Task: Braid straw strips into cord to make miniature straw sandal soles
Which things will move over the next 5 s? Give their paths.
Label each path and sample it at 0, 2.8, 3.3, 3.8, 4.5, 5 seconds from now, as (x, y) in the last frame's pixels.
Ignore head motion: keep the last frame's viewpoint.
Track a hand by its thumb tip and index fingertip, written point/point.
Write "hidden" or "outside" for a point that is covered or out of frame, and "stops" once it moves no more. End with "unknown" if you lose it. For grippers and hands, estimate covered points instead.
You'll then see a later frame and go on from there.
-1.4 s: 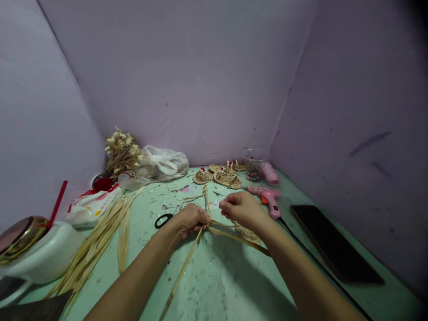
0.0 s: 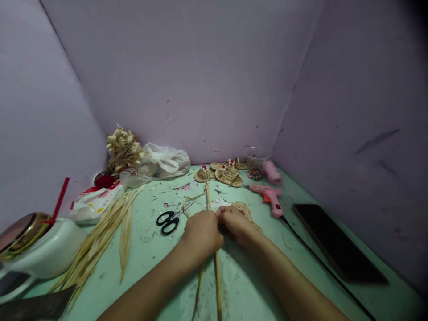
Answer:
flat straw strip: (124, 239) (124, 239) (122, 234) (224, 237) (273, 263) (278, 261)
right hand: (218, 223)/(214, 221) (135, 197)/(140, 197) (134, 192)/(139, 193) (198, 195)/(203, 201) (225, 224)/(220, 225) (220, 221)/(219, 222)

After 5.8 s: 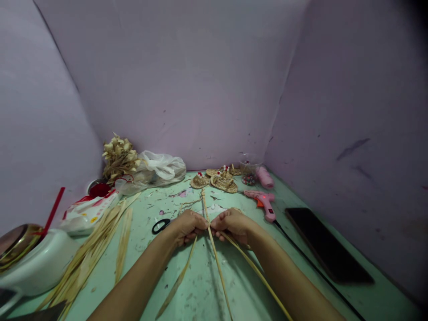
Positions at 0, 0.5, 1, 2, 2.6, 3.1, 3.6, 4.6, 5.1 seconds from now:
flat straw strip: (257, 272) (240, 265) (177, 267) (175, 274) (195, 278) (202, 284) (201, 285) (198, 287) (202, 293)
left hand: (209, 226)/(205, 228) (206, 227)/(203, 229) (205, 228)/(208, 230) (204, 225)/(200, 230) (204, 229)/(202, 228) (205, 237)/(205, 238) (230, 261)/(233, 255) (205, 236)/(206, 239) (204, 234)/(202, 238)
right hand: (213, 228)/(213, 230) (212, 227)/(216, 227) (211, 227)/(213, 226) (209, 228)/(212, 233) (210, 228)/(211, 231) (209, 232)/(211, 234) (209, 231)/(210, 232) (213, 234)/(211, 236) (207, 244)/(205, 245)

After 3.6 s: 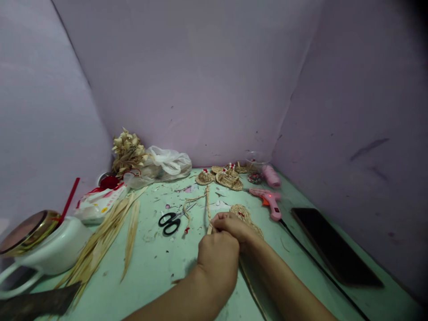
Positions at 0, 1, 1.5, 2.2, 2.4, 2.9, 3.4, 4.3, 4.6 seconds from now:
flat straw strip: (205, 277) (203, 279) (206, 285) (203, 285) (201, 287) (222, 284) (244, 282) (257, 280) (257, 278)
left hand: (234, 256)/(237, 251) (210, 231)/(211, 233) (209, 228)/(207, 232) (210, 230)/(208, 231) (208, 233)/(209, 234) (218, 248)/(219, 246) (209, 226)/(210, 233) (214, 239)/(214, 240) (215, 236)/(211, 242)
right hand: (213, 226)/(215, 227) (217, 230)/(215, 231) (212, 238)/(209, 239) (212, 231)/(211, 232) (214, 233)/(216, 233) (216, 234)/(214, 232) (216, 236)/(215, 228) (222, 235)/(220, 235) (220, 242)/(215, 243)

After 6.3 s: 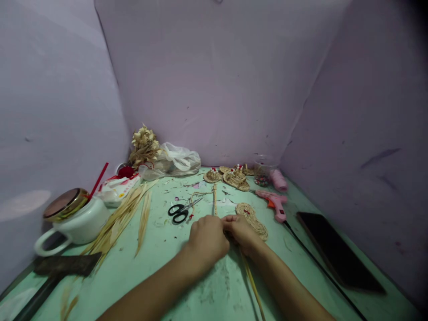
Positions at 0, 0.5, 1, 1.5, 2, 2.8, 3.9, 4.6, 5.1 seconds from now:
flat straw strip: (253, 284) (255, 282) hidden hidden hidden (205, 261) (205, 273) (204, 268) (204, 269)
right hand: (220, 227)/(218, 228) (218, 228)/(218, 227) (218, 230)/(218, 233) (221, 232)/(220, 236) (217, 234)/(218, 239) (218, 227)/(222, 231) (221, 232)/(223, 227) (225, 233)/(223, 235) (227, 241)/(220, 243)

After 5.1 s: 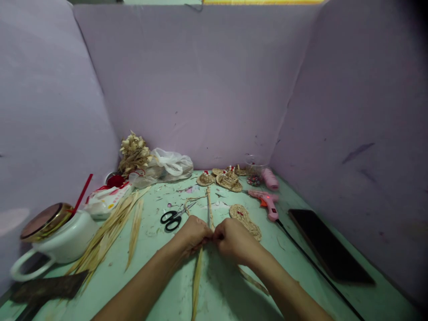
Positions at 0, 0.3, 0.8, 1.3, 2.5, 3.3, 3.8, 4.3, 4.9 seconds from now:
left hand: (211, 237)/(207, 237) (210, 237)/(209, 237) (206, 243)/(208, 247) (222, 258)/(221, 255) (213, 242)/(211, 246) (216, 243)/(211, 245) (215, 242)/(211, 245) (215, 242)/(214, 246) (219, 260)/(219, 265)
right hand: (220, 246)/(214, 248) (224, 227)/(223, 231) (217, 241)/(215, 240) (218, 243)/(217, 238) (220, 247)/(217, 250) (224, 233)/(223, 238) (222, 235)/(219, 239) (217, 241)/(217, 246) (217, 245)/(215, 243)

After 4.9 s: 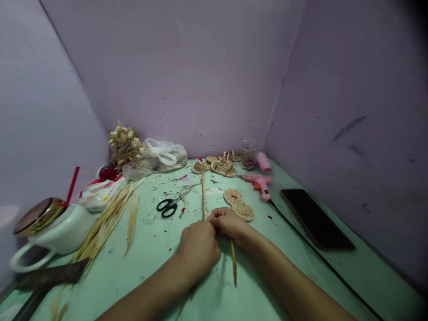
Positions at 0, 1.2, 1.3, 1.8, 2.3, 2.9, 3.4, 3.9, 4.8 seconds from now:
left hand: (213, 239)/(213, 244) (205, 228)/(206, 230) (206, 226)/(204, 230) (207, 227)/(205, 230) (205, 229)/(202, 233) (208, 239)/(207, 246) (211, 228)/(209, 234) (204, 233)/(201, 236) (205, 231)/(205, 234)
right hand: (211, 226)/(209, 225) (215, 230)/(214, 234) (214, 234)/(211, 238) (215, 214)/(214, 217) (209, 228)/(209, 230) (208, 231)/(208, 225) (209, 231)/(209, 224) (215, 235)/(211, 236) (210, 227)/(207, 227)

